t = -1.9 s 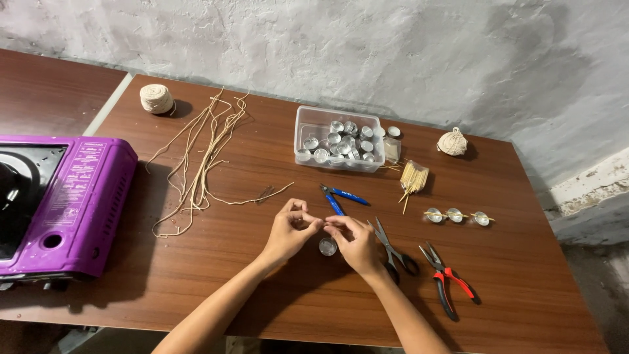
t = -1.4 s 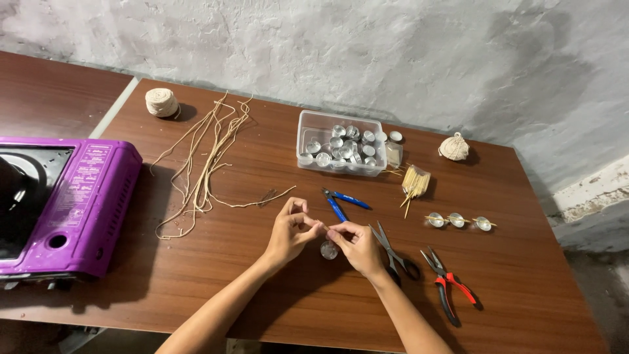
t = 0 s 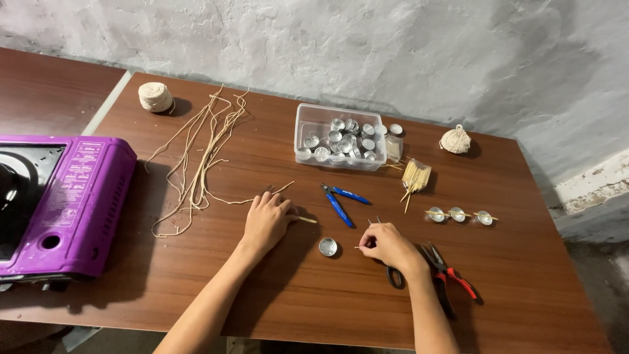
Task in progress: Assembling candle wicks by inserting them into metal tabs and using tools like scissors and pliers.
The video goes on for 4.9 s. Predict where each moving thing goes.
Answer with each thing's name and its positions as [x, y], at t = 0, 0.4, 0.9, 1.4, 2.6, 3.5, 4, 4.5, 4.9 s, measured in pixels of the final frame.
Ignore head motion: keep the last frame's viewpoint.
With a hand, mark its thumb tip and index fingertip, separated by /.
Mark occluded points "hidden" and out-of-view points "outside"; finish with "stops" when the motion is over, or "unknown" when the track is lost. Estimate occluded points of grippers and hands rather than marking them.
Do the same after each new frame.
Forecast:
pair of wooden toothpicks: [306, 219] [331, 220] [332, 223] [334, 226] [330, 226] [329, 232] [329, 232] [330, 234] [332, 240]
short wick piece: [358, 247] [345, 220] hidden hidden hidden hidden hidden hidden hidden
left hand: [295, 220]/[290, 212] [324, 228]/[325, 223] [325, 231]/[326, 228] [325, 234]/[327, 230] [323, 230]/[323, 228] [323, 235]/[324, 231] [326, 234]/[325, 230] [324, 236]/[325, 233] [324, 244]/[323, 238]
right hand: [364, 250]/[363, 248] [346, 222]/[345, 218] [342, 221]/[341, 219] [342, 222]/[341, 220] [332, 227]/[328, 217] [331, 230]/[326, 229] [332, 227]/[328, 229] [332, 231]/[328, 231] [339, 241]/[336, 239]

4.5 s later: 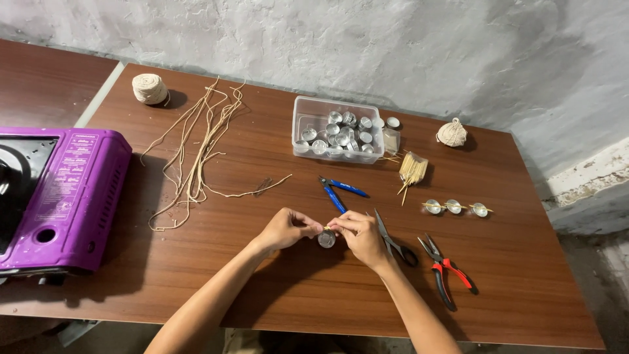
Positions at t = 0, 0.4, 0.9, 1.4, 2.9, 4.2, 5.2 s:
pair of wooden toothpicks: [327, 228] [330, 234] [327, 238] [327, 240] [331, 242] [335, 235] [330, 234]
left hand: [322, 230]/[323, 227] [322, 238]/[321, 232] [317, 240]/[315, 234] [315, 241]/[314, 235] [320, 246]/[316, 238] [323, 236]/[329, 232] [322, 234]/[318, 241]
right hand: [330, 224]/[326, 224] [337, 234]/[333, 233] [337, 239]/[334, 238] [337, 240]/[333, 240] [340, 245]/[336, 238] [344, 240]/[342, 238] [336, 237]/[336, 235]

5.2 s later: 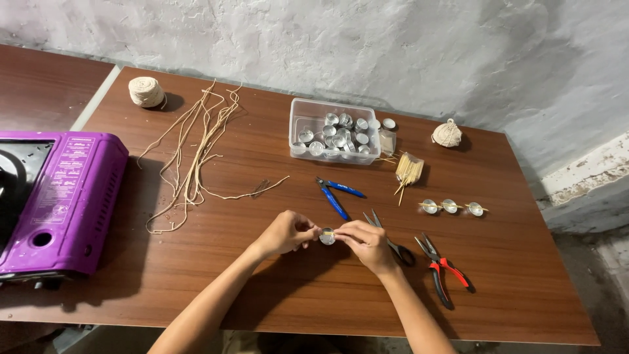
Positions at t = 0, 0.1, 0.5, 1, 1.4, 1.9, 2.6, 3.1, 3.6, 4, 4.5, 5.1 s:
small aluminum tealight cup: [327, 237] [327, 237] [327, 237] [327, 237] [327, 237] [327, 237] [327, 237] [327, 237] [329, 233] [331, 235] [395, 211] [410, 207]
pair of wooden toothpicks: [328, 233] [328, 232] [330, 231] [329, 233] [329, 234] [328, 232] [328, 233] [330, 232] [330, 232] [333, 234] [397, 210] [412, 205]
right hand: [334, 236]/[334, 233] [336, 234]/[334, 233] [337, 229]/[334, 229] [337, 230]/[333, 230] [335, 235]/[333, 233] [334, 232]/[332, 231] [339, 234]/[335, 233] [340, 235]/[335, 231] [335, 250]/[334, 225] [337, 248]/[335, 230] [398, 224]/[401, 207] [413, 220]/[413, 204]

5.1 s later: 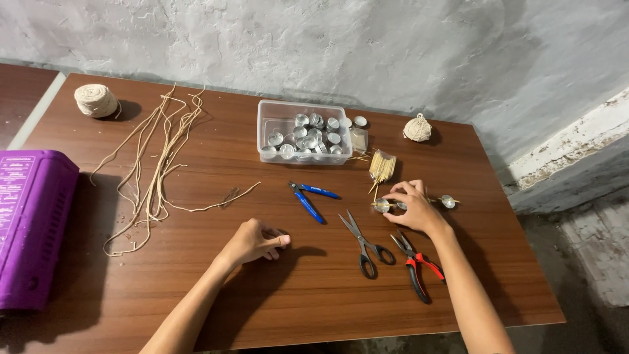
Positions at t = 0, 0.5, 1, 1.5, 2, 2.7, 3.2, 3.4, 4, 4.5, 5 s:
pair of wooden toothpicks: hidden hidden hidden hidden [335, 184] [273, 227] [268, 222] [264, 220] [266, 219] [267, 222] [269, 229]
left hand: [291, 241]/[283, 242] [292, 242]/[283, 241] [289, 242]/[281, 241] [289, 243]/[282, 242] [290, 232]/[288, 227] [289, 220]/[282, 215] [288, 218]/[282, 214] [287, 218]/[281, 212] [291, 219]/[284, 213] [290, 223]/[282, 216] [264, 214]/[271, 210]
right hand: [386, 218]/[385, 202] [383, 220]/[385, 201] [377, 192]/[375, 195] [373, 191]/[375, 187] [345, 187]/[347, 185] [282, 226]/[285, 219] [288, 226]/[282, 218] [283, 227]/[281, 216] [284, 226]/[282, 215] [284, 226]/[287, 219] [289, 228]/[288, 222]

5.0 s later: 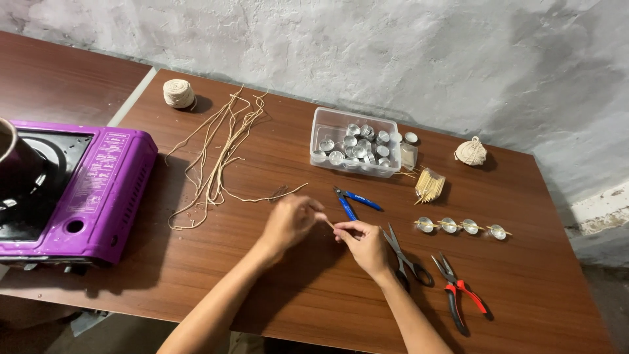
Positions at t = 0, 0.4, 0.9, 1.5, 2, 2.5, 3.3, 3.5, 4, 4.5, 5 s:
pair of wooden toothpicks: [330, 224] [324, 239] stops
black-handled scissors: [401, 257] [401, 257] [401, 257] [399, 258] [341, 232] [327, 224] [329, 226] [331, 227] [388, 237] [394, 234] [399, 243]
length of waxed wick string: [250, 201] [250, 201] [252, 197] [250, 195] [257, 197] [258, 199] [261, 198] [263, 199] [229, 193] [241, 199] [241, 199]
left hand: [313, 214]/[321, 211] [292, 195]/[288, 193] [297, 192]/[297, 190] [297, 187]/[298, 185] [311, 196]/[313, 193] [313, 199]/[315, 199] [319, 202]/[319, 202] [320, 201]/[321, 202] [278, 178]/[275, 179] [267, 161]/[255, 149] [335, 212]/[328, 205]
right hand: [335, 231]/[335, 226] [329, 242]/[326, 241] [382, 239]/[392, 229] [399, 277]/[409, 261] [337, 251]/[334, 237] [321, 238]/[321, 231] [323, 241]/[319, 233] [325, 240]/[321, 233] [383, 256]/[394, 243] [393, 253]/[402, 233] [396, 262]/[407, 246]

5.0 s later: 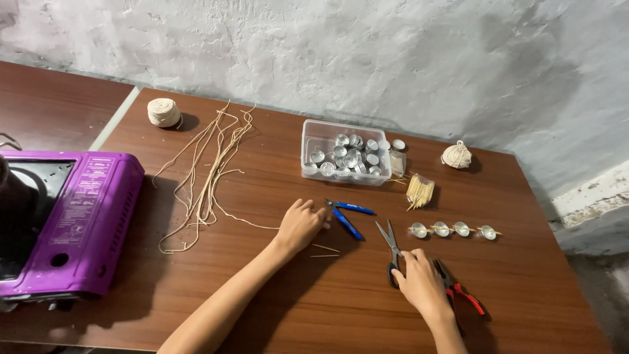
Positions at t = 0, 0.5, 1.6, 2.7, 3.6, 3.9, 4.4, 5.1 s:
small aluminum tealight cup: hidden hidden [338, 247] [337, 272] stops
pair of wooden toothpicks: [325, 252] [325, 252] [325, 252] [329, 249] [342, 229] [344, 228] [344, 228] [348, 222]
left hand: [330, 224]/[322, 217] [283, 202]/[278, 199] [291, 208]/[287, 203] [324, 251]/[318, 241] [338, 224]/[334, 218] [339, 226]/[336, 218] [340, 228]/[338, 219] [300, 217]/[296, 212]
right hand: [393, 270]/[404, 253] [333, 158]/[331, 156] [345, 256]/[342, 254] [340, 255]/[340, 248] [339, 236]/[339, 230] [340, 236]/[343, 233] [340, 236]/[340, 230] [349, 224]/[346, 221]

